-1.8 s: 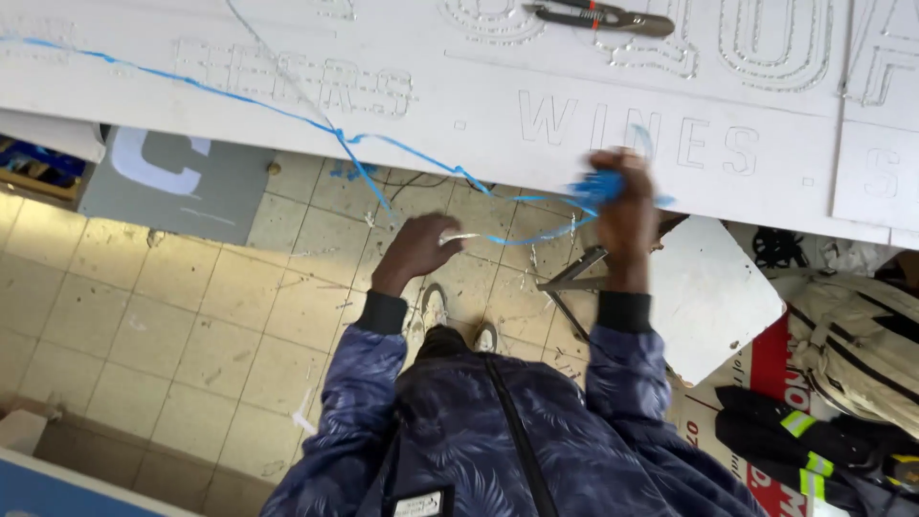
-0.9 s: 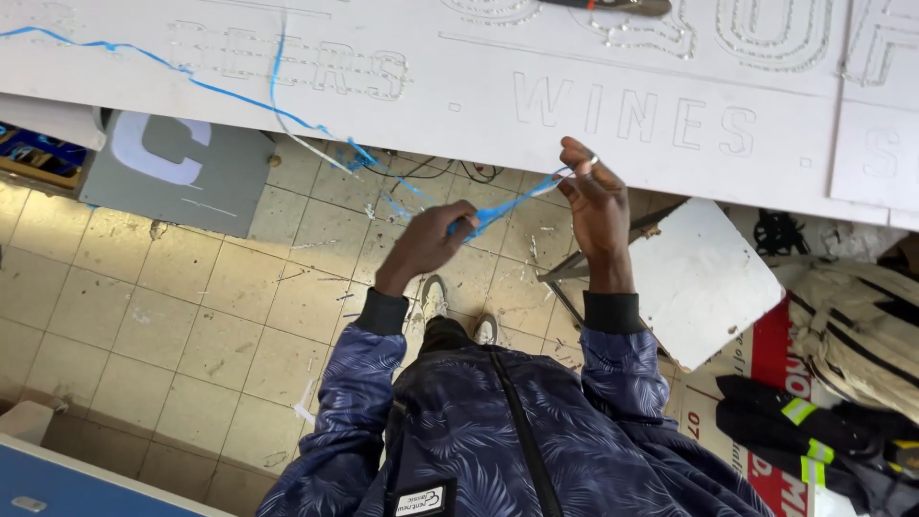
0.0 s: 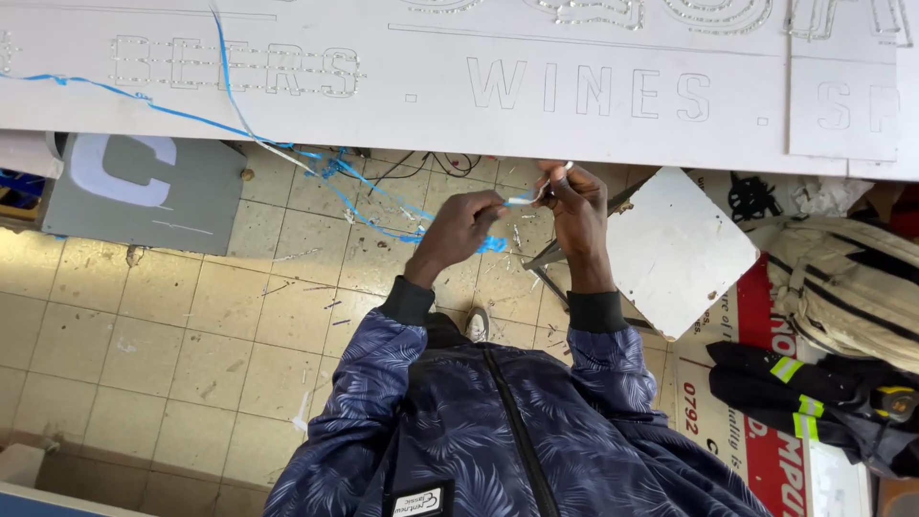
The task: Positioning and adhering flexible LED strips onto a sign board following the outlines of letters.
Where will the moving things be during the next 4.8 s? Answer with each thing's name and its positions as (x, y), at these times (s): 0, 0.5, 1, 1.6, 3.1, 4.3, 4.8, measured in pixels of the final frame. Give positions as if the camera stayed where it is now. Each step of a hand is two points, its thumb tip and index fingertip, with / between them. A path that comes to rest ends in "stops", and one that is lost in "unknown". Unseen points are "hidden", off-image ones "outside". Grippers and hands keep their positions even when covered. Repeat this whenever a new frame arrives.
flexible LED strip with blue backing: (524, 200) (481, 191) (361, 183) (262, 147) outside outside outside
tangle of curled blue backing tape: (485, 244) (388, 219) (350, 230) outside outside outside outside
long blue backing ribbon with curled end: (201, 121) (201, 121) (201, 121) (201, 121) (201, 121) (243, 97) (292, 40)
left hand: (505, 206)/(511, 212) (345, 215)/(351, 204) (310, 138)/(326, 127) (181, 114)/(191, 93) (468, 14)/(471, 23) outside outside
right hand: (557, 167)/(540, 163) (599, 126)/(585, 117) (385, 224)/(379, 208) outside outside outside (462, 64)/(454, 65)

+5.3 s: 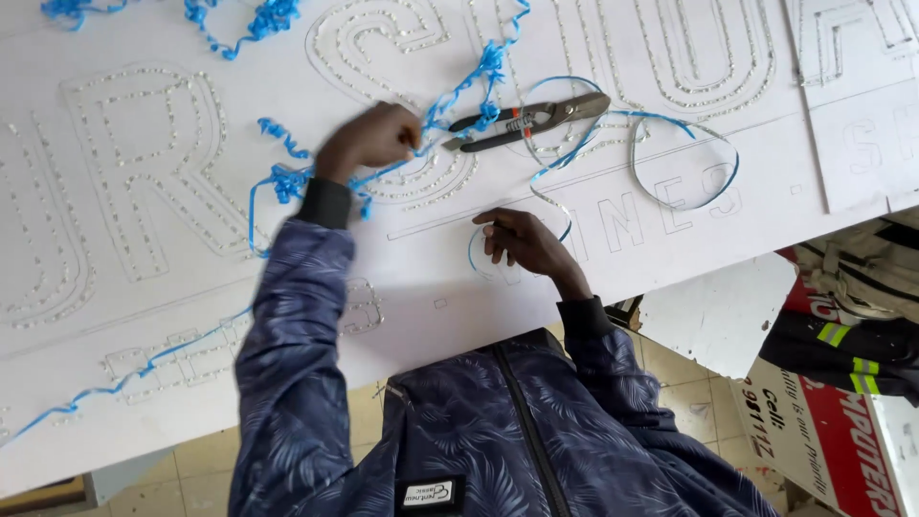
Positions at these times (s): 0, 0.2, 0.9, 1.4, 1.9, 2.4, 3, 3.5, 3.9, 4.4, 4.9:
flexible LED strip with blue backing: (617, 122) (610, 110) (623, 126) (628, 118) (638, 116) (679, 191) (587, 240) (592, 307) (599, 327) (563, 362) (597, 345)
tangle of curled blue backing tape: (474, 79) (251, 23) (121, 77) (121, 77) (121, 77) hidden hidden hidden hidden hidden hidden
long blue backing ribbon with curled end: (258, 215) (299, 147) (278, 197) stops
left hand: (412, 156)/(421, 154) (72, 21)/outside (480, 230)/(484, 229) (545, 179)/(521, 137) (574, 122)/(588, 119) (660, 235)/(666, 235) (602, 265)/(588, 267) (536, 363)/(529, 367) (571, 358)/(568, 359) (579, 360)/(578, 338) (599, 345)/(598, 336)
right hand: (488, 230)/(475, 221) (484, 218)/(470, 217) (487, 241)/(475, 220) (665, 167)/(688, 142) (703, 137)/(694, 137) (745, 140)/(732, 141) (600, 266)/(598, 265) (618, 315)/(615, 310) (613, 339)/(606, 329) (567, 345)/(562, 350) (598, 348)/(587, 344)

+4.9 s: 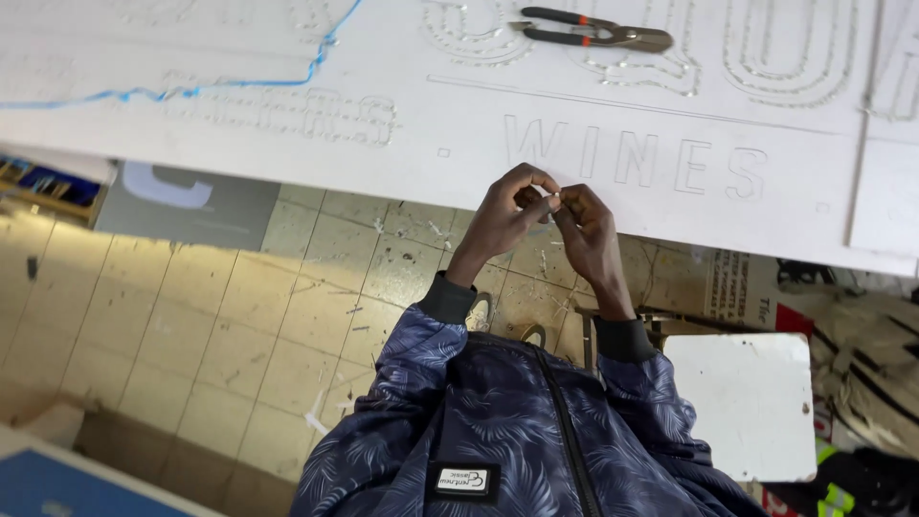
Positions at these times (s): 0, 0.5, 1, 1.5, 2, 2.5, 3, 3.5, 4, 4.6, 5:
flexible LED strip with blue backing: (556, 198) (545, 238) (795, 160) outside (816, 55) (787, 62) (801, 77) (799, 81) (802, 76) (817, 74) (813, 76)
left hand: (557, 195)/(560, 187) (484, 184)/(484, 179) (384, 134)/(373, 146) (577, 130)/(566, 129) (511, 144)/(503, 141) (503, 145)/(501, 147) (504, 155)/(505, 153) (502, 161)/(495, 148) (525, 175)/(514, 151) (534, 180)/(520, 153) (548, 183)/(525, 153)
right hand: (555, 204)/(547, 197) (543, 232)/(535, 233) (747, 208)/(747, 218) (767, 108)/(807, 66) (544, 153)/(541, 152) (576, 153)/(576, 157) (579, 158)/(586, 167) (575, 161)/(583, 168) (578, 161)/(578, 167) (607, 169)/(609, 171) (611, 172)/(615, 177)

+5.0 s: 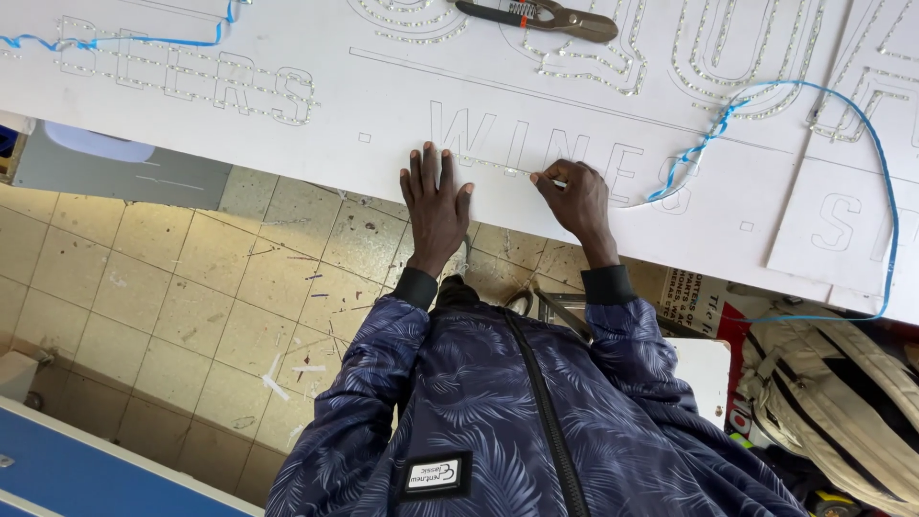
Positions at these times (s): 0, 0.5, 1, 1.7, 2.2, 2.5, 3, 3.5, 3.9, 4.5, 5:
flexible LED strip with blue backing: (740, 98) (738, 95) (737, 96) (734, 97) (733, 99) (738, 100) (739, 105) (752, 119) (786, 110) (804, 165) (803, 186)
left hand: (472, 183)/(449, 149) (476, 183)/(448, 151) (476, 185)/(444, 152) (476, 185)/(448, 152) (514, 200)/(494, 166) (530, 205)/(512, 168) (546, 211)/(537, 176) (587, 226)/(584, 186) (602, 230)/(602, 189) (629, 241)/(626, 197) (660, 249)/(658, 205)
right hand: (537, 177)/(543, 181) (536, 175)/(543, 182) (536, 177)/(544, 183) (536, 177)/(546, 184) (533, 175)/(545, 184) (561, 179)/(572, 194) (580, 184)/(590, 200) (622, 197)/(635, 205) (634, 197)/(645, 206) (688, 207)/(706, 218) (714, 216)/(725, 222)

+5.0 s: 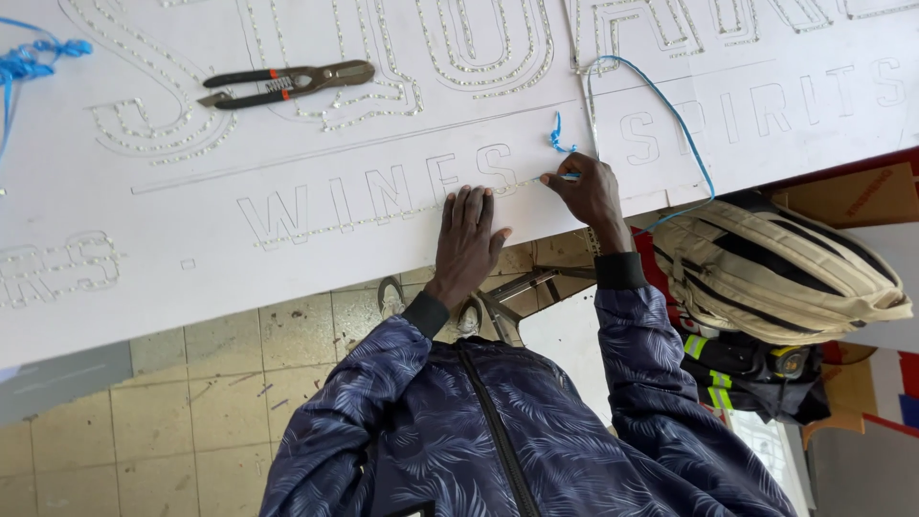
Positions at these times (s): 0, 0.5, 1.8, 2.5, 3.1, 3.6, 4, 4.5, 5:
flexible LED strip with blue backing: (592, 122) (638, 123) (614, 125) (602, 62) (559, 64) (534, 71) (524, 76) (522, 73) (494, 60)
left hand: (511, 229)/(490, 191) (521, 222)/(507, 188) (510, 185)/(515, 182) (506, 176)/(511, 176) (519, 143)/(511, 133) (503, 126)/(502, 123) (504, 121)/(501, 116) (501, 99)/(498, 93) (447, 47)/(439, 34)
right hand: (544, 177)/(557, 177) (623, 145)/(625, 149) (524, 162)/(519, 153) (514, 150)/(506, 140) (534, 123)/(510, 112) (515, 162)/(513, 158) (515, 160)/(511, 156) (515, 165)/(507, 160) (511, 159)/(508, 138)

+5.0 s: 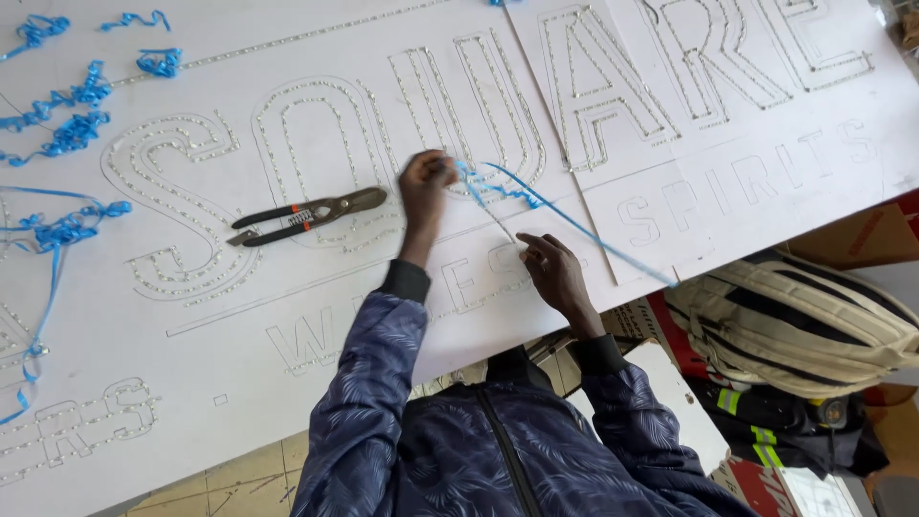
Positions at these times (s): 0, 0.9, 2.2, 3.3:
flexible LED strip with blue backing: (495, 169) (495, 168) (400, 169) (400, 163)
left hand: (451, 162)/(443, 152) (507, 239)/(511, 234) (499, 230)/(498, 226) (507, 234)/(501, 230)
right hand: (523, 254)/(517, 235) (554, 230)/(564, 211) (483, 195)/(468, 185) (518, 245)/(521, 234)

